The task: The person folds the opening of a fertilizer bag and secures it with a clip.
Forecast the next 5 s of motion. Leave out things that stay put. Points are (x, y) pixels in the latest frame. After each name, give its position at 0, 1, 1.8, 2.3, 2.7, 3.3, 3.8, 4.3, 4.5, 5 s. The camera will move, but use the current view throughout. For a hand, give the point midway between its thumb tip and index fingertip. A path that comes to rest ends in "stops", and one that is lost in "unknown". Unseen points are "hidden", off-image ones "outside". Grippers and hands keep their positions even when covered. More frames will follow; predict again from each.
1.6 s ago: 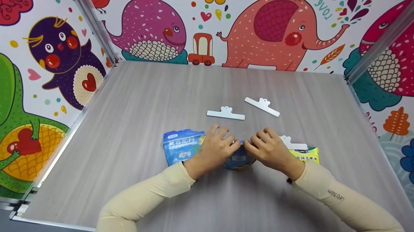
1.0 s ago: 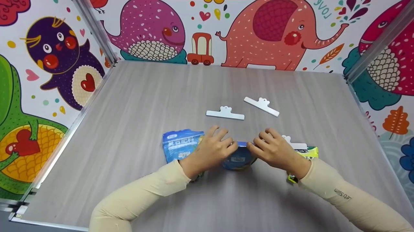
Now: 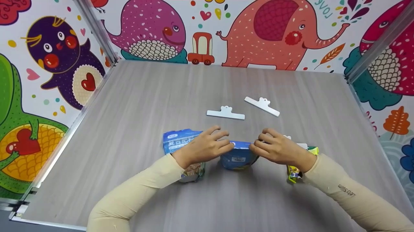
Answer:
left hand: (230, 149) (225, 143) (224, 144) (219, 143) (220, 143) (220, 143) (220, 142) (220, 143) (220, 144) (221, 146)
right hand: (253, 150) (256, 146) (257, 146) (257, 146) (260, 149) stops

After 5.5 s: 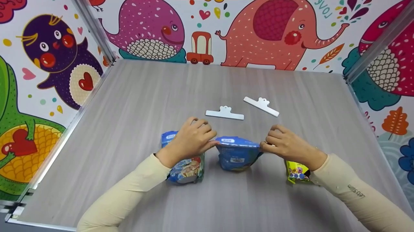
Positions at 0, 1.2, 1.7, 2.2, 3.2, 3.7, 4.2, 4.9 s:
left hand: (216, 142) (221, 108) (224, 105) (226, 106) (228, 110) stops

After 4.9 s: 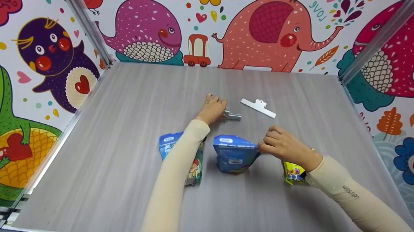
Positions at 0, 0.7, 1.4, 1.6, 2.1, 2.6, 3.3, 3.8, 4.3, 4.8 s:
white bag clip: (226, 115) (231, 110) (235, 106) (235, 107) (238, 107) (242, 110) (245, 120) (244, 128) (242, 136) (237, 142)
left hand: (225, 114) (230, 111) (234, 110) (236, 112) (241, 111) (244, 114) (245, 126) (246, 133) (240, 143) (235, 150)

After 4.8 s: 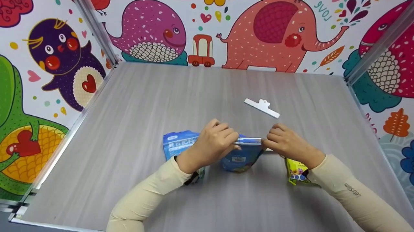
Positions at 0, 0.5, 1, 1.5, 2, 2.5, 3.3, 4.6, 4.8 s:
left hand: (238, 148) (238, 150) (240, 148) (238, 148) (236, 148) (232, 145) (224, 143) (222, 145) (222, 146)

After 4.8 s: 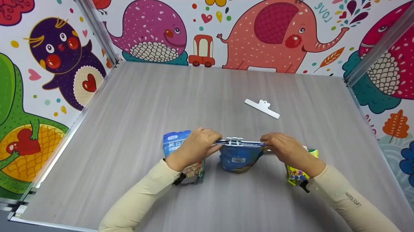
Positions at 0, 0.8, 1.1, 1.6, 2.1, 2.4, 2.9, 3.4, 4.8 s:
blue fertilizer bag: (240, 157) (241, 157) (242, 158) (245, 162) (246, 165) (247, 167) (248, 170) (247, 173) (247, 179)
white bag clip: (234, 142) (235, 141) (236, 139) (238, 139) (238, 140) (239, 141) (239, 144) (238, 149) (239, 155)
left hand: (222, 146) (222, 148) (223, 147) (226, 146) (228, 146) (228, 147) (228, 150) (227, 154) (227, 155)
right hand: (263, 149) (265, 146) (266, 144) (267, 143) (267, 145) (267, 146) (267, 150) (265, 154) (264, 163)

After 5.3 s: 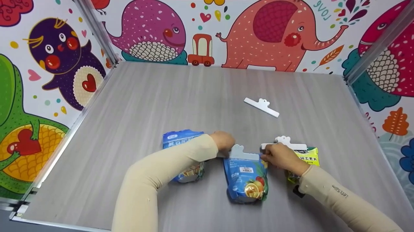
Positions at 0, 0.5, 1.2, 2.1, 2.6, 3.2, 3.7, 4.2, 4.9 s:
left hand: (226, 156) (224, 156) (217, 143) (184, 129) (169, 133) (160, 137) (160, 139) (163, 143) (165, 144)
right hand: (264, 161) (266, 162) (262, 151) (247, 140) (236, 138) (221, 134) (212, 133) (203, 134) (200, 137)

